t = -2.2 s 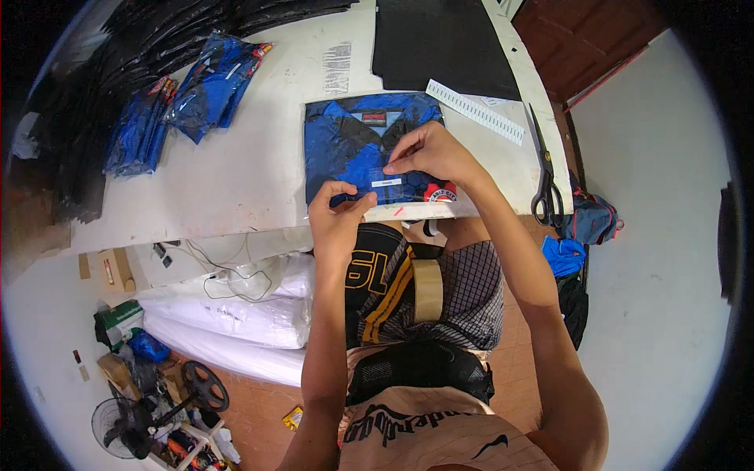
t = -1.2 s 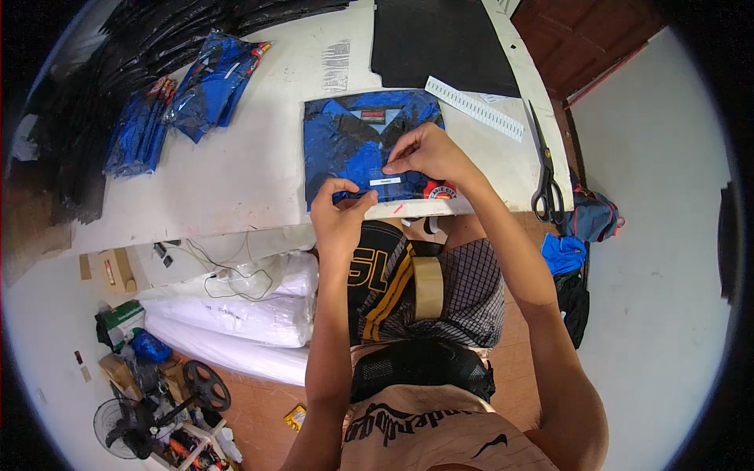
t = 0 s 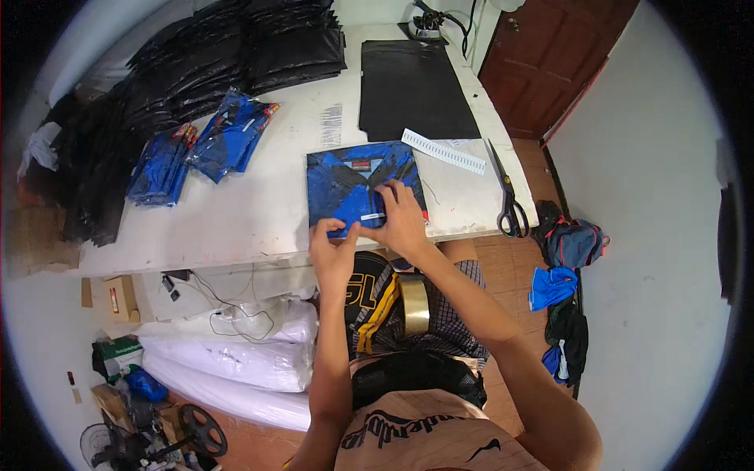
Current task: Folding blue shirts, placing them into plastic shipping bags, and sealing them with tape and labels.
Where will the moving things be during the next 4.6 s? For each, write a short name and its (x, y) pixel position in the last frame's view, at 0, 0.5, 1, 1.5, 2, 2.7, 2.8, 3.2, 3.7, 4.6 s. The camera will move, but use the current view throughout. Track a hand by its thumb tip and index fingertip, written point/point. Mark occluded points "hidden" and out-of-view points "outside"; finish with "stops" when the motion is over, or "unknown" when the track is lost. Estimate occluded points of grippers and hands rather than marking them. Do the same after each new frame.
bagged blue polo shirt: (364, 188) (362, 189) (348, 228) (226, 100) (250, 129) stops
bagged blue zip-collar shirt: (161, 165) (161, 165) (161, 165) (161, 165) (158, 168) (147, 138) (162, 120) (332, 172) (333, 178) (340, 187)
white strip of printed labels: (444, 151) (444, 151) (444, 151) (444, 151) (444, 151) (444, 151) (444, 151) (444, 151) (444, 151) (459, 211)
left hand: (355, 226)/(341, 226) (363, 246)/(354, 245) (331, 254)/(335, 244) (215, 128)/(221, 128) (178, 188)/(170, 183) (114, 122)/(113, 117) (118, 97)/(120, 91) (279, 229)/(277, 220) (331, 186)/(322, 163) (364, 247)/(363, 244)
right hand: (360, 226)/(381, 190) (367, 248)/(361, 209) (370, 274)/(355, 253) (329, 239)/(337, 200) (296, 217)/(308, 183) (295, 215)/(307, 182) (298, 207)/(310, 177) (403, 195)/(416, 177) (338, 187)/(341, 165) (448, 250)/(441, 233)

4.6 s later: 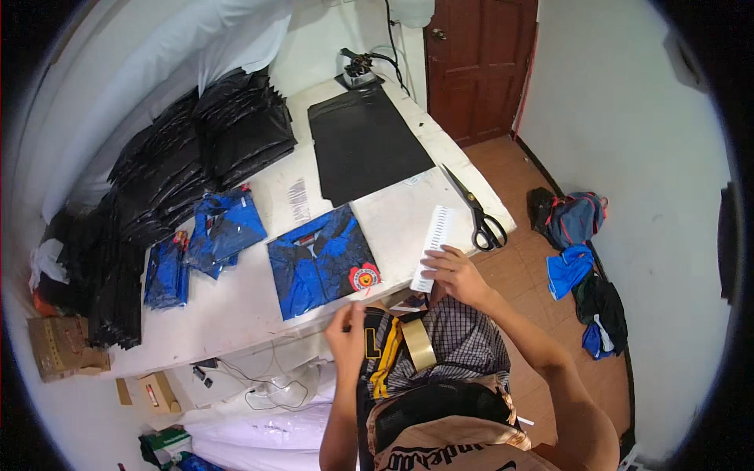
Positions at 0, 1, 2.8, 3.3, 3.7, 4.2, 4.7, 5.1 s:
white strip of printed labels: (432, 247) (347, 275) (379, 261) (379, 261) (379, 262) (379, 262) (379, 263) (366, 235)
large black scissors: (476, 211) (470, 223) (442, 279) (442, 280) (441, 281) (441, 281) (441, 281) (447, 280)
left hand: (357, 306)/(357, 303) (369, 264)/(372, 256) (415, 255)/(411, 252) (416, 255)/(411, 251) (416, 256)/(412, 251) (415, 255)/(411, 252) (414, 255)/(409, 252) (402, 229)/(401, 226)
right hand: (438, 284)/(425, 272) (487, 249)/(483, 237) (441, 324)/(455, 326) (440, 322)/(453, 325) (440, 321)/(452, 326) (439, 321)/(452, 327) (438, 320)/(452, 329) (446, 319)/(458, 326)

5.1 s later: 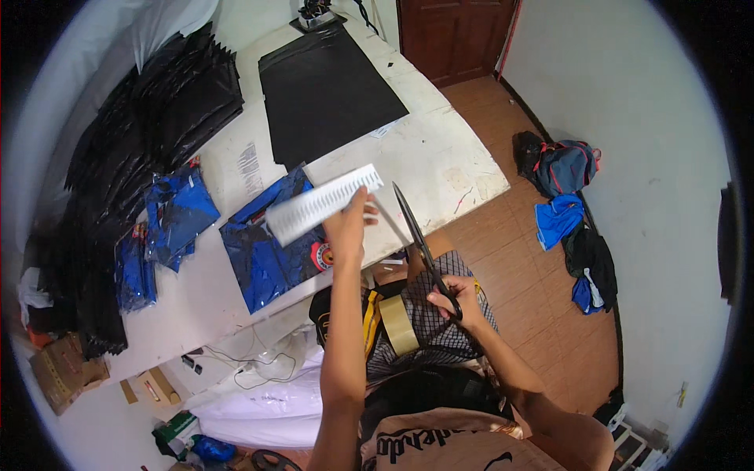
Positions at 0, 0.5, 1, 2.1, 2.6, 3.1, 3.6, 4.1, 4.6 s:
white strip of printed labels: (324, 204) (374, 155) stops
large black scissors: (425, 252) (446, 245) (431, 253) (457, 156) (459, 159) stops
small white label: hidden hidden (392, 192) (292, 262) (294, 265) (286, 268) stops
left hand: (367, 191)/(366, 187) (389, 188)/(382, 189) (391, 200)/(402, 194) (292, 283)/(288, 260) (294, 289)/(287, 265) (363, 310)/(363, 296) (380, 315)/(388, 296) (378, 329)/(389, 312) (383, 343)/(391, 329)
right hand: (426, 294)/(440, 302) (465, 275)/(463, 291) (459, 278)/(456, 293) (471, 190)/(475, 171) (471, 193)/(476, 174) (414, 293)/(401, 283) (412, 338)/(401, 327) (415, 347)/(410, 337) (412, 322)/(408, 309)

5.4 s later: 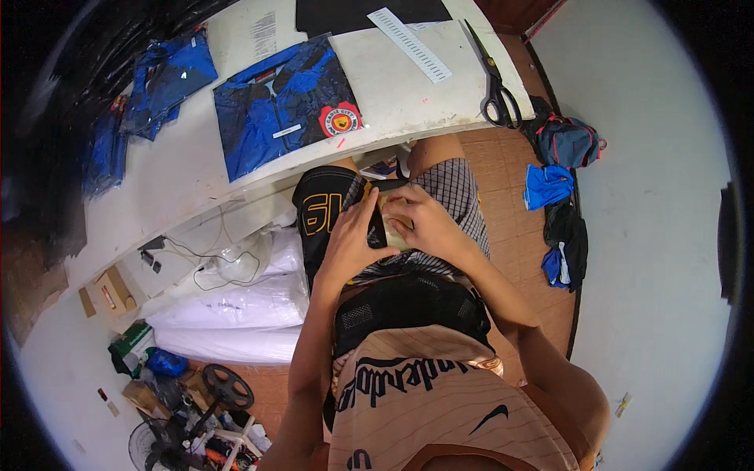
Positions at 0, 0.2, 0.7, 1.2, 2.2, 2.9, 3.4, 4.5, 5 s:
left hand: (395, 252)/(374, 186) (395, 251)/(374, 184) (396, 249)/(374, 187) (397, 249)/(375, 187) (398, 247)/(379, 188) (400, 249)/(384, 193) (401, 247)/(384, 194) (318, 149)/(301, 132) (295, 139)/(285, 133)

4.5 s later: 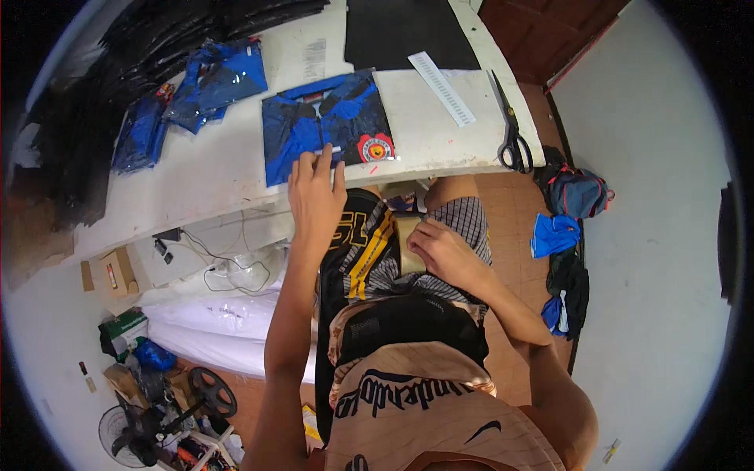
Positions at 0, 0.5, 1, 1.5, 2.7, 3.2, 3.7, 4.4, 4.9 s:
large black scissors: (510, 124) (510, 124) (510, 124) (510, 124) (510, 124) (510, 124) (510, 124) (542, 243) (472, 300)
piece of clear tape: hidden hidden hidden hidden hidden hidden (411, 285) (416, 299) (416, 302)
left hand: (353, 173)/(340, 155) (333, 160)/(325, 153) (333, 157)/(331, 145) (338, 168)/(335, 148) (414, 246)/(413, 237) (405, 278)/(411, 273) (406, 296)/(411, 289) (405, 324)/(414, 302) (406, 328)/(411, 302)
right hand: (418, 252)/(416, 245) (419, 253)/(415, 244) (420, 254)/(416, 246) (416, 248)/(416, 241) (434, 228)/(432, 219) (414, 236)/(405, 224) (444, 209)/(443, 203) (566, 275)/(545, 280) (529, 303)/(520, 315)

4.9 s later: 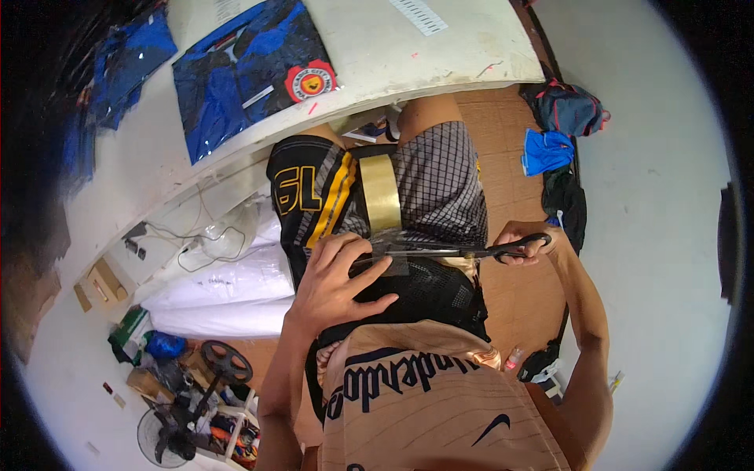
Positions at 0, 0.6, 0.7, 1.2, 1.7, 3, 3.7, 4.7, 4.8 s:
large black scissors: (462, 252) (445, 252) (445, 252) (526, 206) (497, 49) (486, 42) stops
piece of clear tape: (394, 263) (394, 265) (396, 268) (247, 157) (256, 115) (262, 104) stops
left hand: (386, 294)/(387, 265) (388, 299)/(386, 266) (388, 299)/(388, 267) (257, 204)/(276, 154) (246, 142)/(260, 121) (256, 119)/(240, 113) (256, 113)/(235, 121) stops
right hand: (532, 255)/(520, 263) (502, 260)/(506, 254) (500, 264)/(506, 256) (518, 241)/(535, 225) (498, 80)/(516, 78) (273, 93)/(275, 86) (271, 85)/(278, 81) stops

